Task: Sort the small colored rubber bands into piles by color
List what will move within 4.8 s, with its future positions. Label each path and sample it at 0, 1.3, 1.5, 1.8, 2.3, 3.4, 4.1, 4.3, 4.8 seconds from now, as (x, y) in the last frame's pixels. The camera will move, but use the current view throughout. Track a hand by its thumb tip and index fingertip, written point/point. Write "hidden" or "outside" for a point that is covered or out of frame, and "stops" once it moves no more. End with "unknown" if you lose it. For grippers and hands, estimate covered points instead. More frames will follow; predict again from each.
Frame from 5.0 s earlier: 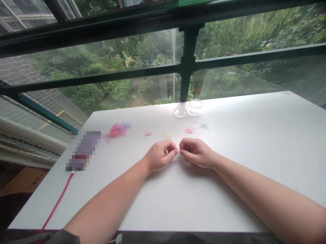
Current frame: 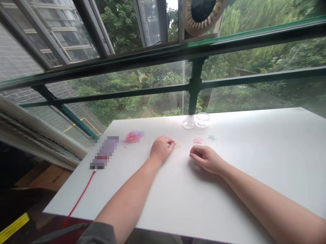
teal rubber band: hidden hidden hidden hidden hidden (185, 146) (189, 153) stops
left hand: (174, 144)/(175, 144) (142, 144)/(139, 141) (140, 140)/(138, 139) (137, 133)/(137, 131) (141, 133)/(142, 133) (185, 145)/(181, 141) (188, 155)/(186, 153) stops

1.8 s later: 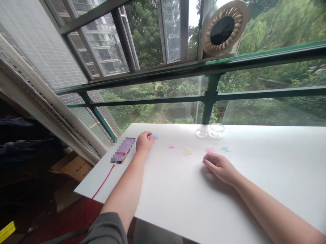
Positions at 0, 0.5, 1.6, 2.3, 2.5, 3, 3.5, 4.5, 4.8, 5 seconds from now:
teal rubber band: hidden hidden (196, 153) (200, 160) (200, 161) (200, 162) (199, 161) (200, 161) (199, 153) (198, 159)
left hand: (151, 136)/(152, 134) (154, 137)/(155, 137) (197, 152)/(193, 148) (199, 162)/(197, 160) (201, 164)/(198, 160) (200, 163)/(199, 161) (198, 161)/(197, 160) (198, 162)/(197, 162) (187, 150)/(186, 151) (192, 155)/(192, 157)
right hand: (204, 161)/(207, 167) (204, 162)/(206, 166) (202, 163)/(204, 165) (202, 161)/(204, 163) (202, 162)/(204, 164) (202, 163)/(203, 165) (203, 162)/(204, 165) (204, 164)/(205, 166) (211, 158)/(215, 161) (205, 162)/(208, 163)

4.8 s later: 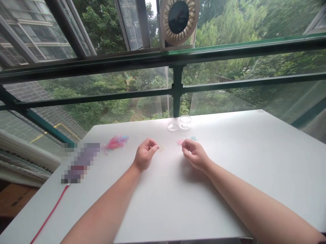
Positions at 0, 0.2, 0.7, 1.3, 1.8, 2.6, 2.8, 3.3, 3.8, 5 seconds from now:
teal rubber band: (171, 148) (170, 154) (173, 157) (171, 150) (173, 156) (173, 156) (174, 157) (175, 152) (181, 144) (200, 135)
left hand: (159, 147)/(158, 149) (165, 152)/(164, 153) (170, 157)/(170, 158) (162, 149)/(162, 151) (171, 159)/(171, 159) (172, 160)/(172, 160) (172, 160)/(172, 160) (170, 157)/(170, 157) (169, 156)/(168, 155) (164, 151)/(164, 151)
right hand: (182, 151)/(185, 153) (177, 156)/(179, 156) (178, 157)/(179, 161) (181, 152)/(183, 156) (177, 156)/(176, 159) (178, 156)/(176, 158) (177, 156)/(177, 159) (180, 150)/(182, 154) (184, 146)/(183, 148) (203, 137)/(199, 134)

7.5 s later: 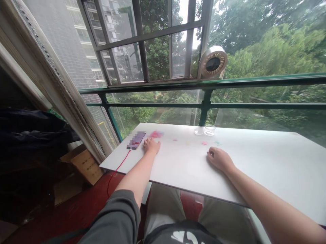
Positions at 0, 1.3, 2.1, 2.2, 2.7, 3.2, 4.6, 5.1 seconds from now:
small pale rubber band: hidden hidden (186, 144) (190, 145) (192, 148) stops
left hand: (158, 142)/(154, 140) (151, 142)/(152, 138) (185, 146)/(185, 144) (190, 146)/(190, 145) (191, 150)/(191, 149) stops
right hand: (209, 154)/(210, 156) (209, 153)/(211, 157) (191, 154)/(190, 149) (191, 151)/(191, 146) (194, 150)/(193, 151) stops

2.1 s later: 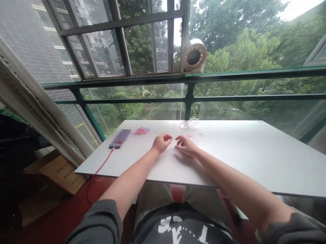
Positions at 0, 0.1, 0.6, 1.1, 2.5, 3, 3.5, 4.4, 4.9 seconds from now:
small pale rubber band: (172, 139) (176, 139) (178, 142) (179, 143) stops
left hand: (170, 140)/(171, 139) (175, 140)/(176, 139) (177, 144)/(176, 143) (178, 146)/(178, 144) (177, 145)/(177, 144) (177, 146)/(177, 144) stops

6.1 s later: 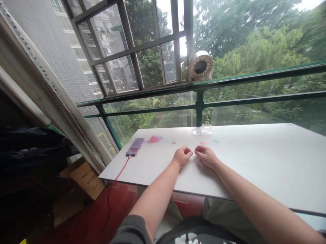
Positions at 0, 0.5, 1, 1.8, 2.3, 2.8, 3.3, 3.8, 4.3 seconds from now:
small pale rubber band: (194, 152) (194, 150) (194, 152) (231, 142) (224, 142) hidden hidden hidden hidden
left hand: (192, 154)/(191, 154) (189, 150)/(189, 151) (192, 153)/(191, 153) (155, 149)/(152, 146) (153, 149)/(151, 146) (152, 149)/(152, 146) stops
right hand: (196, 153)/(196, 154) (197, 150)/(198, 152) (198, 151)/(198, 152) (232, 144)/(231, 144) (225, 143)/(223, 143) (228, 144)/(227, 141) (213, 153)/(212, 152) (210, 158)/(210, 158) (209, 158)/(211, 159)

